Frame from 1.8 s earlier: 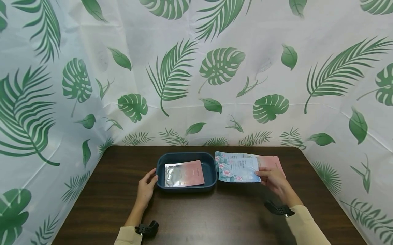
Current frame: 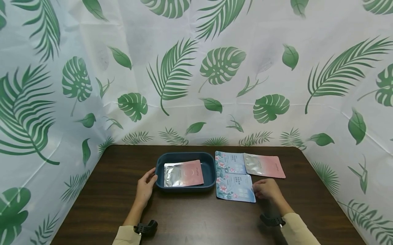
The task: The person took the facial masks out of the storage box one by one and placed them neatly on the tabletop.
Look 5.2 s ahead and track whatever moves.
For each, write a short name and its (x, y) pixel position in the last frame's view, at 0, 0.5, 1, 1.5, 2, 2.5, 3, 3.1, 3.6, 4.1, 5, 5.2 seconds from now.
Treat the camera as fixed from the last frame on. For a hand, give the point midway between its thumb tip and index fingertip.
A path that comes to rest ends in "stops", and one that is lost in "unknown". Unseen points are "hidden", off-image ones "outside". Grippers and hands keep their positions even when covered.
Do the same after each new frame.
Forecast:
right hand: (260, 186) (253, 175) (241, 164) (228, 158) (214, 160) (204, 166) (204, 172) (204, 172) (203, 172) (202, 172) stops

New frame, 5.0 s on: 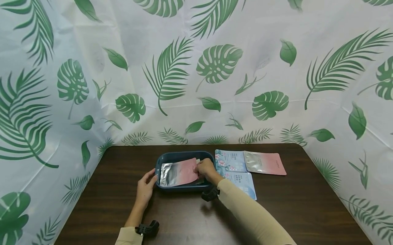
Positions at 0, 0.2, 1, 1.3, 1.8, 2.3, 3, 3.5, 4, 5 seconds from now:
pink and silver mask packet: (179, 173) (179, 172) (180, 170) (181, 168) (189, 163) (201, 160) (222, 160) (240, 165) (259, 172) (271, 186)
right hand: (201, 170) (201, 169) (202, 165) (203, 163) (212, 159) (224, 157) (247, 157) (265, 164) (283, 174) (295, 186)

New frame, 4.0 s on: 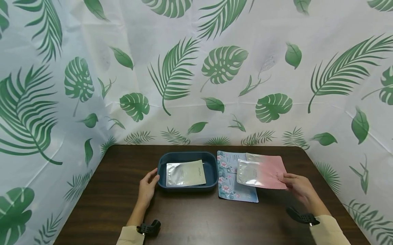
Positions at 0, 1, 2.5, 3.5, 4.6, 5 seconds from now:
pink and silver mask packet: (262, 174) (273, 189) stops
right hand: (286, 176) (297, 189) (275, 172) (246, 155) (218, 157) (211, 160)

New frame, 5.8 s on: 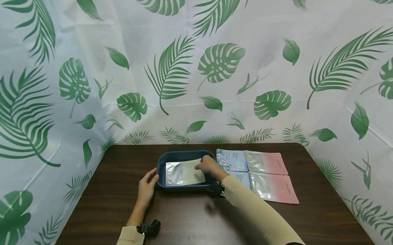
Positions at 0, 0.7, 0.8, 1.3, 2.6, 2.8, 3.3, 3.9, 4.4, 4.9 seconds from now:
pale gold and silver mask packet: (185, 173) (184, 173) (183, 172) (181, 173) (183, 169) (183, 167) (188, 162) (197, 158) (209, 160) (224, 165)
right hand: (205, 168) (204, 170) (204, 169) (203, 168) (205, 162) (206, 161) (211, 156) (220, 153) (232, 154) (247, 160)

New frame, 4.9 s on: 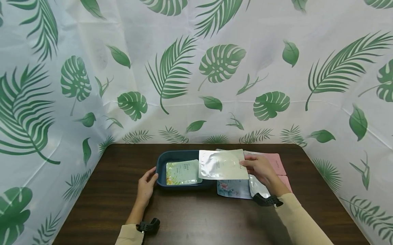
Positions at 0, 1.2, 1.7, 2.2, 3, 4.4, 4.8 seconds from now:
pale gold and silver mask packet: (223, 165) (238, 204) (239, 211) (241, 214) (237, 215) stops
right hand: (246, 160) (263, 199) (262, 206) (267, 210) (267, 189) (232, 159) (222, 156)

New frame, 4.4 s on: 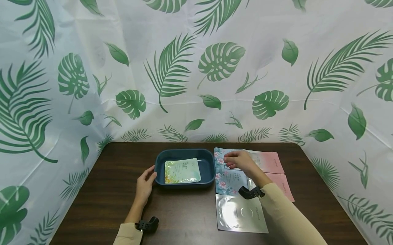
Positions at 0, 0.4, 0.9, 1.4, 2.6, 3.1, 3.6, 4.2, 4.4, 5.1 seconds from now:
right hand: (230, 157) (221, 155) (210, 157) (204, 162) (199, 169) (199, 168) (198, 169) (198, 168) (199, 168) (202, 161)

